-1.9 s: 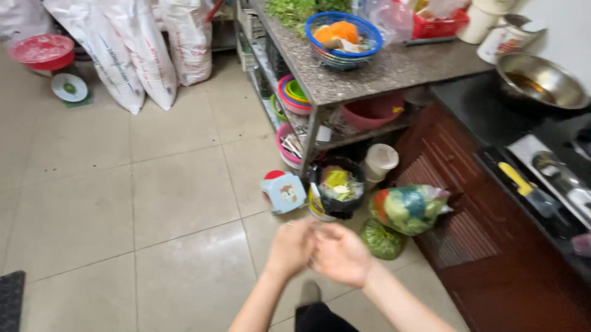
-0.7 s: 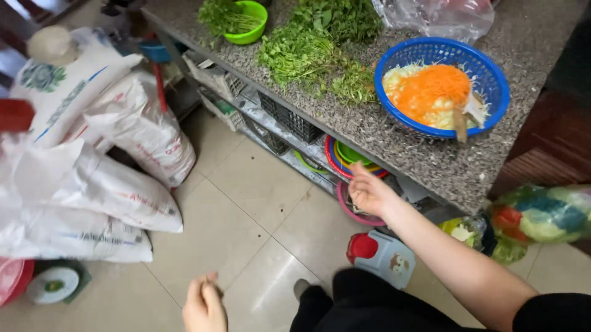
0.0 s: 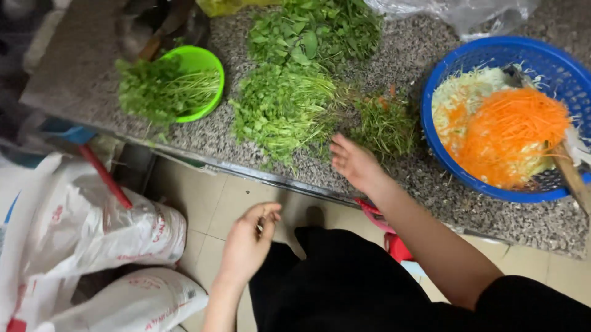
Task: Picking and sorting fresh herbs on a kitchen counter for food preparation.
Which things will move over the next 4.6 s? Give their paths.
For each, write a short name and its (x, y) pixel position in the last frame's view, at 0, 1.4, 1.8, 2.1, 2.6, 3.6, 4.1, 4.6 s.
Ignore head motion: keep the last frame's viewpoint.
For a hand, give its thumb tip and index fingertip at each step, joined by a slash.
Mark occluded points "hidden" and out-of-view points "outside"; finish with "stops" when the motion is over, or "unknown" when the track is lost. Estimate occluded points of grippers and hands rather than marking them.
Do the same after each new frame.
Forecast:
thin cilantro sprig: hidden (224, 219) (215, 213) (232, 222) (237, 225) (207, 242) (58, 311) hidden
left hand: (270, 223)/(278, 208) (266, 239)/(261, 220) (255, 252)/(258, 239) (227, 232)/(228, 208) (242, 229)/(241, 227) (205, 245)/(209, 238) (65, 296)/(62, 295) (156, 274)/(159, 260)
right hand: (340, 136)/(331, 138) (251, 212)/(248, 208) (263, 205)/(259, 202) (268, 216)/(259, 216) (265, 222)/(261, 221) (220, 229)/(221, 230) (281, 184)/(283, 175) (244, 218)/(234, 209)

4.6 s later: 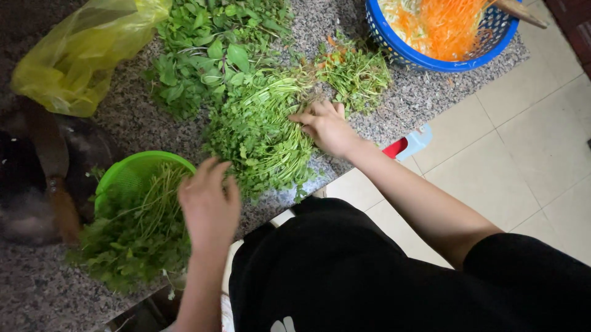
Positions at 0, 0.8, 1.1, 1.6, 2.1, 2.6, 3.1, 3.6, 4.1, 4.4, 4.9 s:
thick bunch of cilantro: hidden (292, 152) (290, 152) (289, 155) (286, 155) (279, 153) (255, 157) (242, 160) (201, 147) (233, 158) (266, 161)
left hand: (227, 178)/(227, 165) (281, 153)/(277, 140) (293, 149)/(284, 136) (286, 143)/(287, 138) (280, 140)/(281, 136) (270, 136)/(271, 134) (233, 138)/(239, 133) (219, 144)/(230, 139) (162, 125)/(179, 107) (221, 114)/(238, 111) (277, 121)/(279, 126)
right hand: (303, 131)/(293, 121) (297, 133)/(297, 127) (294, 137)/(292, 129) (295, 132)/(293, 130) (295, 127)/(291, 128) (307, 123)/(301, 120) (290, 160)/(276, 143) (290, 154)/(281, 134) (293, 157)/(282, 137) (298, 135)/(291, 120) (295, 136)/(298, 120)

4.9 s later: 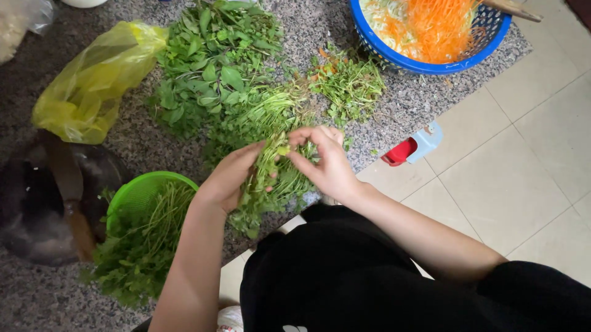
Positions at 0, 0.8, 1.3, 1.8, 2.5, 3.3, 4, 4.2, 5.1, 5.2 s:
thick bunch of cilantro: (260, 180) (257, 185) (260, 182) (261, 186) (269, 175) (287, 167) (284, 172) (281, 172) (284, 168) (283, 166)
cilantro sprig with yellow leaf: (283, 151) (285, 139) (287, 136) (339, 99) hidden hidden hidden hidden hidden hidden
left hand: (268, 141)/(274, 145) (267, 192)/(278, 162) (265, 177)/(275, 153) (265, 177)/(270, 151) (274, 172)/(278, 145) (288, 173)/(296, 138) (282, 172)/(292, 163) (285, 173)/(284, 177) (286, 163)/(294, 170) (283, 166)/(268, 182)
right hand: (288, 154)/(289, 139) (295, 139)/(292, 136) (300, 138)/(294, 139) (342, 85)/(348, 76) (272, 170)/(268, 139) (343, 82)/(335, 89) (313, 136)/(305, 123) (311, 139)/(308, 138) (333, 104)/(316, 106) (347, 86)/(333, 94)

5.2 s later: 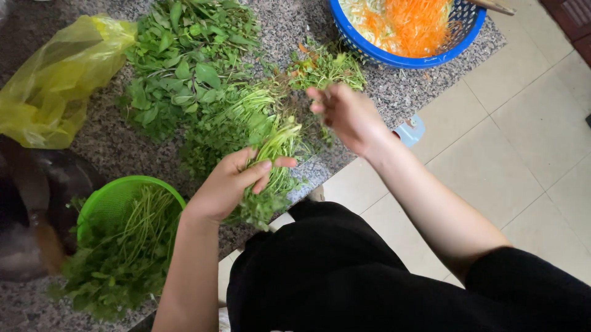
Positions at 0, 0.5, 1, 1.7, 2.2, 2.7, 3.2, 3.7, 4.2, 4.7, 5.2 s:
thick bunch of cilantro: (268, 166) (269, 170) (264, 169) (266, 169) (269, 170) (268, 170) (251, 159) (257, 166) (258, 169) (257, 167) (253, 163)
left hand: (268, 166)/(253, 183) (262, 158)/(276, 145) (262, 156)/(274, 147) (265, 182)/(256, 127) (265, 183)/(257, 130) (259, 177)/(249, 125) (262, 171)/(249, 133) (210, 126)/(259, 120) (271, 142)/(274, 125) (240, 144)/(246, 126) (250, 142)/(250, 123)
right hand: (329, 82)/(316, 90) (299, 130)/(294, 115) (297, 123)/(293, 121) (333, 96)/(327, 84) (299, 146)/(292, 145) (297, 136)/(294, 138) (336, 80)/(347, 66) (287, 136)/(277, 133) (263, 154)/(272, 157) (293, 114)/(288, 124) (282, 146)/(288, 138)

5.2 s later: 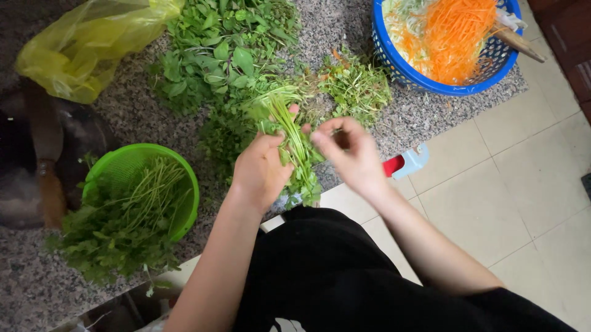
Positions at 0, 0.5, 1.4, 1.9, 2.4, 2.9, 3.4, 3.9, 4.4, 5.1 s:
thick bunch of cilantro: (293, 148) (299, 151) (244, 148) (108, 218) (136, 213) (142, 206) (142, 206) (142, 206) (142, 206) hidden
small bunch of cilantro: hidden hidden hidden hidden hidden hidden (301, 166) (299, 158) (277, 158) (254, 154)
left hand: (287, 127)/(285, 111) (279, 135)/(279, 106) (241, 130)/(233, 105) (132, 205)/(124, 168) (183, 203)/(149, 176) (213, 176)/(204, 149) (310, 171)/(306, 160) (298, 155)/(306, 155) (273, 134)/(282, 138) (228, 125)/(244, 129)
right hand: (314, 139)/(319, 132) (310, 138)/(312, 129) (275, 138)/(259, 131) (306, 134)/(298, 127) (326, 133)/(319, 126) (317, 152)/(322, 158) (317, 154)/(314, 158) (314, 140)/(311, 136) (347, 94)/(349, 90) (299, 148)/(292, 146)

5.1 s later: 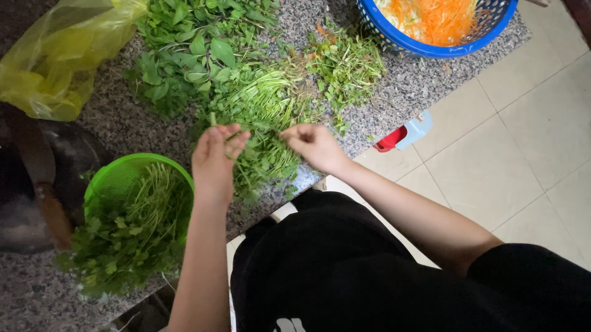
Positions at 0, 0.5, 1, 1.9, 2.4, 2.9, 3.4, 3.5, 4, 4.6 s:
small bunch of cilantro: (238, 159) (268, 160) (249, 165) (157, 185) (139, 213) (139, 218) stops
few leafy cilantro stems: hidden hidden hidden hidden hidden hidden (288, 150) (287, 152) (273, 152) (268, 152)
left hand: (209, 129)/(228, 130) (270, 144)/(278, 148) (229, 129)/(242, 129) (170, 159)/(169, 158) (174, 182)/(144, 174) (206, 161)/(201, 150) (294, 151)/(283, 145) (290, 146)/(284, 146) (263, 138)/(263, 137) (266, 140)/(265, 141)
right hand: (289, 141)/(282, 140) (295, 135)/(288, 135) (300, 128)/(296, 132) (305, 146)/(302, 145) (308, 148)/(305, 144) (309, 146)/(305, 143) (314, 147)/(307, 145) (315, 146)/(307, 144) (298, 149)/(291, 136) (271, 139)/(269, 135)

